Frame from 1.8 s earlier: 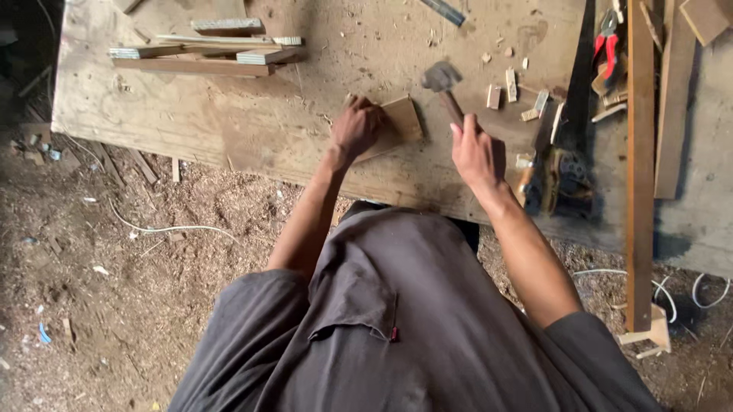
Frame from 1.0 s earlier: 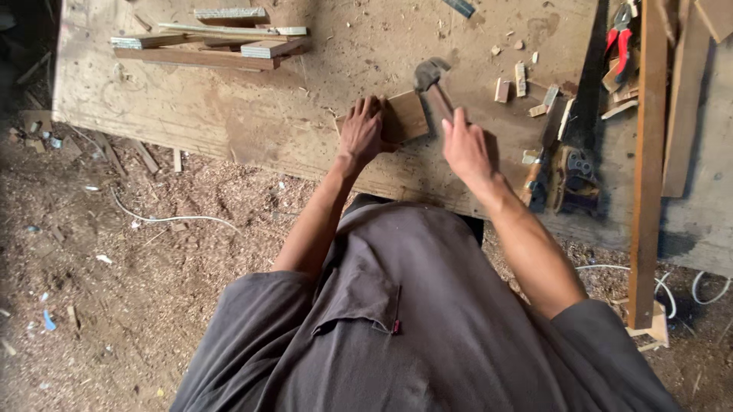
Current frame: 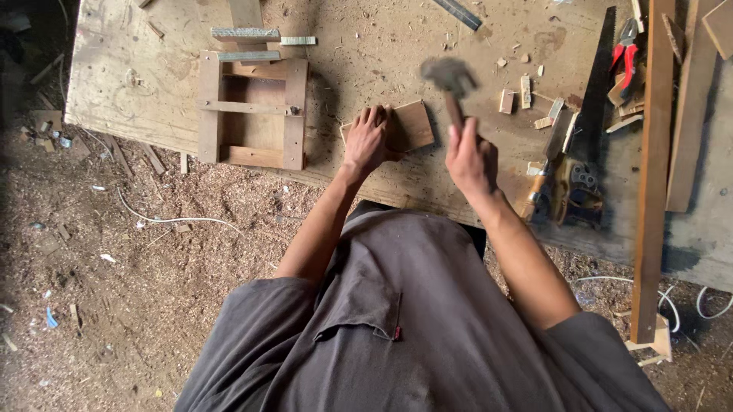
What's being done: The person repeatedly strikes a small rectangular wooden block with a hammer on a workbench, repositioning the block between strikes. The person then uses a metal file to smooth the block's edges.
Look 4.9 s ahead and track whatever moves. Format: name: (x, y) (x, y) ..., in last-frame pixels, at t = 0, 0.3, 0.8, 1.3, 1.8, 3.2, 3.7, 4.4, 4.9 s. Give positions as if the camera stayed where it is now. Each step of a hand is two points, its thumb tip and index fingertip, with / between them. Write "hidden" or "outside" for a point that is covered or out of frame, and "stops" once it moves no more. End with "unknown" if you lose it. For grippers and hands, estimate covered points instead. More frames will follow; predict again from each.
claw hammer with wooden handle: (456, 112) (445, 110) (444, 123) (440, 125) (479, 110) (480, 140) (480, 130) (490, 128) (454, 127)
small rectangular wooden block: (387, 130) (387, 129) (387, 132) (387, 128) (385, 130) (406, 143) (401, 141) (395, 115) (392, 122)
left hand: (399, 157)/(387, 99) (401, 160)/(385, 101) (402, 160)/(386, 102) (403, 160)/(385, 100) (400, 160)/(385, 101) (396, 119)/(398, 112) (398, 121)/(388, 107) (404, 128)/(429, 112) (408, 148)/(400, 93)
right hand: (450, 128)/(457, 124) (446, 126)/(455, 127) (445, 136)/(455, 138) (446, 139)/(454, 135) (470, 126)/(483, 122) (476, 154)/(486, 159) (476, 146)/(483, 153) (485, 139)/(487, 152) (456, 144)/(465, 137)

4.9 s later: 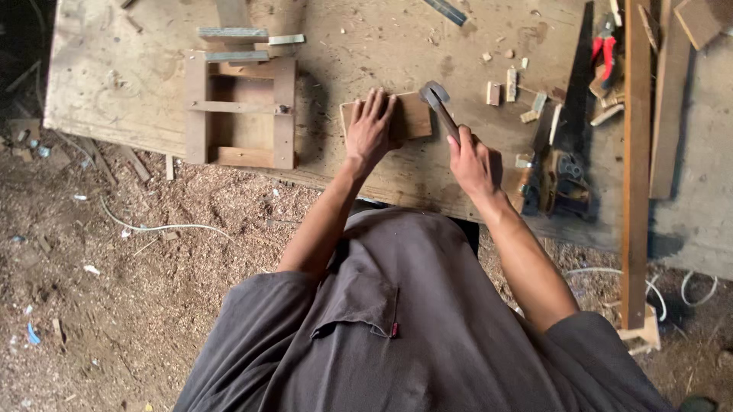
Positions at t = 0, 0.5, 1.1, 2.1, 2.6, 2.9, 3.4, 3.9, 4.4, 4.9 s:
claw hammer with wooden handle: (448, 122) (468, 116) (447, 129) (463, 107) (454, 113) (476, 86) (459, 118) (469, 132) stops
small rectangular wooden block: (386, 119) (384, 119) (386, 120) (387, 118) (389, 119) (389, 115) (384, 116) (384, 116) (384, 106) (382, 104)
left hand: (402, 145)/(393, 91) (400, 146)/(393, 95) (397, 148)/(391, 95) (405, 146)/(393, 97) (405, 147)/(394, 96) (404, 143)/(396, 95) (401, 144)/(392, 95) (391, 146)/(392, 93) (389, 96)/(401, 88) (395, 109)/(392, 73)
right hand: (450, 140)/(459, 132) (468, 127)/(472, 124) (462, 138)/(460, 123) (463, 121)/(467, 122) (458, 122)/(470, 116) (472, 106)/(479, 108) (456, 133)/(464, 136) (465, 145)/(473, 147) stops

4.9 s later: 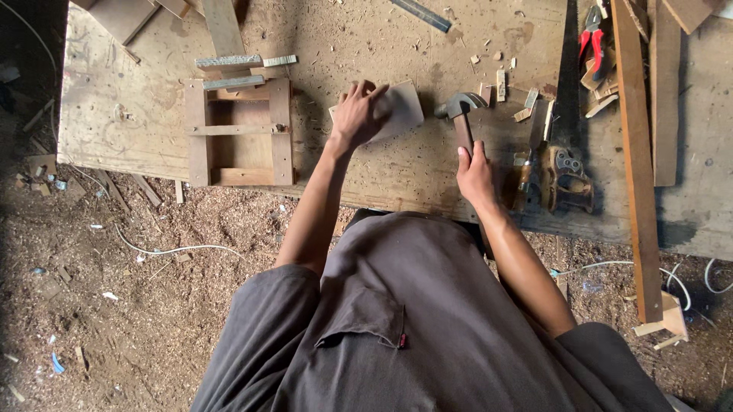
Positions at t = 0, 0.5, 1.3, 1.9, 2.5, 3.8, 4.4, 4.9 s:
claw hammer with wooden handle: (464, 134) (462, 132) (432, 93) (436, 90) (451, 119) (447, 120) (473, 145) (470, 133)
small rectangular wooden block: (377, 113) (374, 114) (376, 113) (379, 112) (381, 119) (384, 112) (391, 143) (396, 142)
left hand: (389, 118)/(384, 83) (393, 142)/(371, 83) (397, 141)/(369, 87) (394, 138)/(375, 87) (403, 144)/(371, 94) (412, 125)/(365, 94) (370, 121)/(358, 100) (382, 167)/(404, 115)
right hand: (461, 147)/(470, 145) (458, 147)/(467, 156) (435, 110)/(439, 117) (432, 108)/(444, 112) (455, 140)/(465, 147) (445, 142)/(454, 146) (470, 161)/(478, 169) (468, 151)/(474, 161)

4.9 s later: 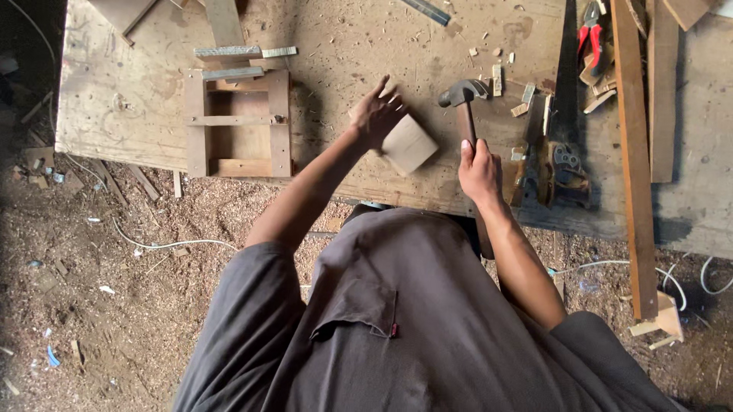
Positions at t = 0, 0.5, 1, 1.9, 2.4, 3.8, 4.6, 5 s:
claw hammer with wooden handle: (467, 126) (463, 108) (460, 98) (474, 119) (455, 109) (455, 104) (445, 113) (445, 111)
small rectangular wooden block: (394, 134) (393, 110) (392, 114) (403, 114) (388, 107) stops
left hand: (379, 159)/(403, 107) (410, 141)/(382, 83) (406, 144)/(380, 86) (422, 137)/(377, 98) (411, 128)/(368, 83) (412, 132)/(368, 87) (412, 129)/(368, 84) (413, 126)/(370, 81)
right hand: (465, 144)/(472, 154) (460, 126)/(469, 134) (459, 115)/(467, 118) (469, 136)/(476, 143) (455, 124)/(464, 130) (452, 120)/(462, 124) (443, 133)/(453, 134) (442, 131)/(454, 130)

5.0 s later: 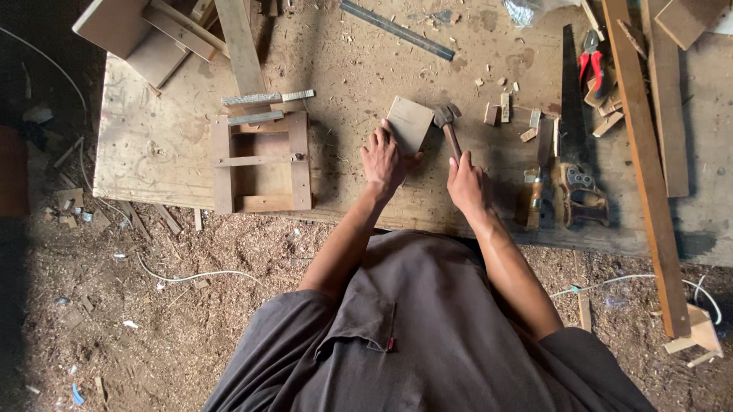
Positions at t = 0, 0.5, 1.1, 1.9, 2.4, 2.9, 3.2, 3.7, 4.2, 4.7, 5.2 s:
left hand: (422, 157)/(380, 119) (425, 161)/(382, 121) (427, 160)/(382, 119) (426, 160)/(382, 120) (425, 160)/(383, 119) (432, 157)/(385, 116) (404, 231)/(401, 224) (348, 249)/(324, 239) (324, 240)/(324, 223) (325, 239)/(323, 239) (329, 240)/(325, 231)

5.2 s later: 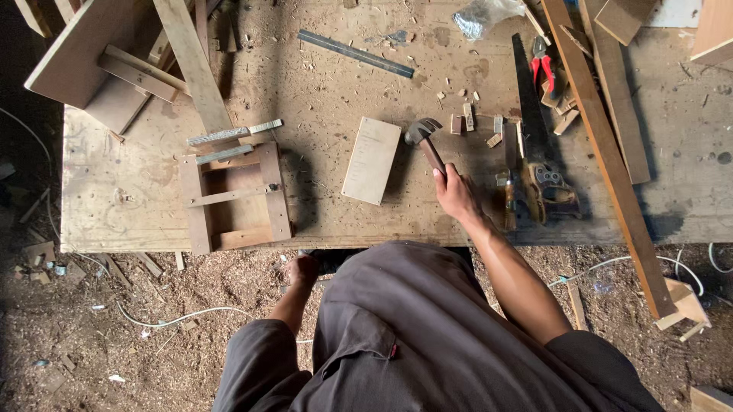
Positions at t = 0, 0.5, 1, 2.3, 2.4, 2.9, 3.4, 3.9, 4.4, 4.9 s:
claw hammer with wooden handle: (433, 156) (432, 156) (431, 158) (433, 158) (432, 158) (433, 152) (426, 144) (427, 153) (424, 139) (427, 141)
left hand: (314, 264)/(309, 255) (303, 275)/(313, 254) (305, 272)/(306, 263) (314, 260)/(302, 260) (315, 260)/(303, 260) (316, 257)/(312, 267) (316, 262)/(318, 271) (309, 264)/(320, 267) (263, 292)/(261, 297) (330, 219)/(318, 204)
right hand: (437, 172)/(442, 178) (435, 173)/(440, 179) (434, 174)/(440, 177) (437, 175)/(439, 178) (437, 175)/(440, 178) (436, 170)/(441, 172) (430, 160)/(435, 165) (431, 167)/(439, 169) (424, 153)/(433, 157) (428, 156)/(436, 161)

